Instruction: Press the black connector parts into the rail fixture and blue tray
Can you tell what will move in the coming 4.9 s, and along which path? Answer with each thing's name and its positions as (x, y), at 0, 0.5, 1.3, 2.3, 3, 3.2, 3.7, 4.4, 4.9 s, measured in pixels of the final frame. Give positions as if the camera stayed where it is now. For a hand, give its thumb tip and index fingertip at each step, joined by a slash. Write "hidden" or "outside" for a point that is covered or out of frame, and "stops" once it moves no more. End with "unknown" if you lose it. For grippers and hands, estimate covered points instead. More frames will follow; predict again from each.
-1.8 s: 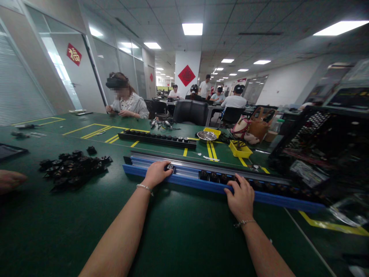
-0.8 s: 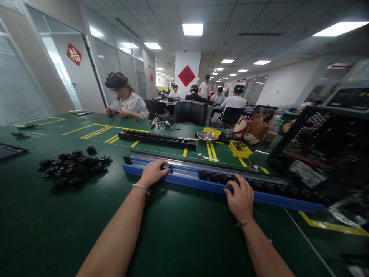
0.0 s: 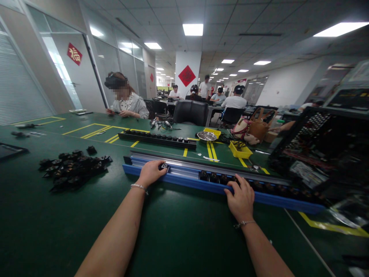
black connector part: (164, 166) (162, 166) (158, 165) (154, 164) (150, 163) (148, 163) (146, 163) (142, 162) (138, 161)
left hand: (166, 169)/(166, 163) (164, 168)/(164, 163) (160, 167)/(161, 162) (156, 166)/(155, 161) (152, 165)/(152, 161) (149, 164)/(149, 159) (149, 164)/(149, 161) (145, 162)/(142, 157) (141, 161)/(136, 157)

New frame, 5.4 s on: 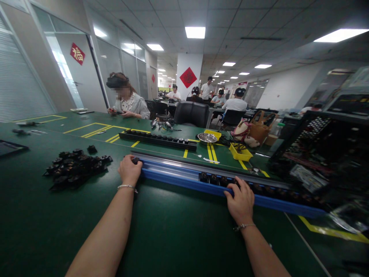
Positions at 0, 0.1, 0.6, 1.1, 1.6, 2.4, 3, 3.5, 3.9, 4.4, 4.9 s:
black connector part: (136, 161) (136, 161) (134, 160) (132, 160) (130, 160) (126, 160) (111, 159) (109, 161) (110, 168) (111, 169) (112, 171)
left hand: (139, 161)/(134, 157) (138, 161)/(134, 157) (136, 161)/(132, 158) (135, 161)/(129, 157) (133, 161)/(129, 157) (130, 160)/(124, 157) (113, 160)/(106, 157) (111, 167)/(107, 162) (113, 171)/(107, 167) (120, 161)/(111, 154) (203, 180)/(199, 170)

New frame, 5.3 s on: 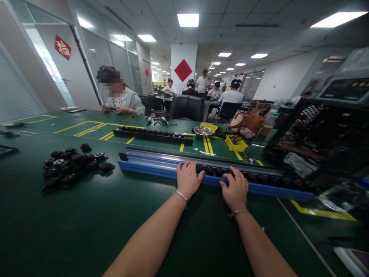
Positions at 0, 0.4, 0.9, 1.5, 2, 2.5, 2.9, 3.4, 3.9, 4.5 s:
black connector part: (199, 168) (199, 168) (197, 168) (193, 167) (191, 167) (188, 166) (185, 166) (181, 166) stops
left hand: (203, 171)/(199, 163) (203, 170)/(198, 164) (200, 169)/(196, 164) (196, 168)/(193, 164) (194, 168)/(191, 164) unknown

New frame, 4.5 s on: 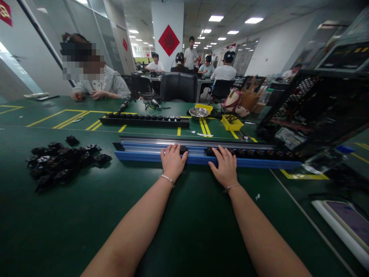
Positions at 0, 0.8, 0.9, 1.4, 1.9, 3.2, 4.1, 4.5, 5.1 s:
black connector part: (183, 151) (183, 150) (184, 150) (183, 149) (183, 150) (180, 150) (175, 150) (172, 149) (159, 149)
left hand: (186, 152)/(181, 146) (187, 152)/(182, 145) (187, 152)/(182, 145) (187, 151)/(182, 145) (187, 151)/(182, 145) (183, 151)/(180, 146) (179, 150)/(176, 146) (175, 149)/(172, 146) (163, 149)/(160, 146)
right hand: (210, 162)/(212, 150) (207, 161)/(204, 151) (206, 161)/(202, 153) (206, 161)/(203, 156) stops

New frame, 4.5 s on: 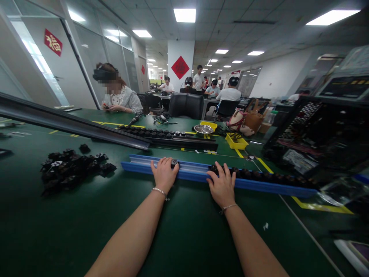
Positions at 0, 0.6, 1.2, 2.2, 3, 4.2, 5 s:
black connector part: (174, 163) (162, 163) (157, 163) (152, 161) (144, 160) (132, 159) (130, 158)
left hand: (177, 164)/(174, 160) (166, 163)/(163, 159) (160, 162)/(158, 159) (156, 161)/(154, 158) (146, 160)/(145, 157) (135, 158)/(133, 155) (135, 158)/(130, 155)

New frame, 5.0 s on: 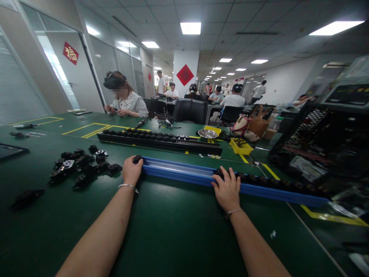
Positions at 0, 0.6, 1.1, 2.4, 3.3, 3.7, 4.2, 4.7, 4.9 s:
black connector part: (137, 159) (134, 159) (131, 160) (104, 166) (101, 176) stops
black connector part: (219, 172) (219, 172) (219, 172) (219, 172) (218, 174) (215, 173) (211, 173) (205, 172) (203, 171)
left hand: (141, 159)/(137, 157) (137, 159)/(134, 157) (134, 159)/(131, 157) (111, 165)/(102, 162) (198, 176)/(196, 168) (198, 177)/(196, 168) (197, 177)/(197, 168) (199, 180)/(199, 168) (203, 186)/(206, 171)
right hand: (214, 182)/(212, 178) (214, 182)/(212, 178) (215, 182)/(213, 179) (216, 182)/(216, 173) (216, 182)/(221, 170) (217, 183)/(218, 170) (212, 185)/(214, 171) (208, 189)/(208, 172) (207, 189)/(206, 172)

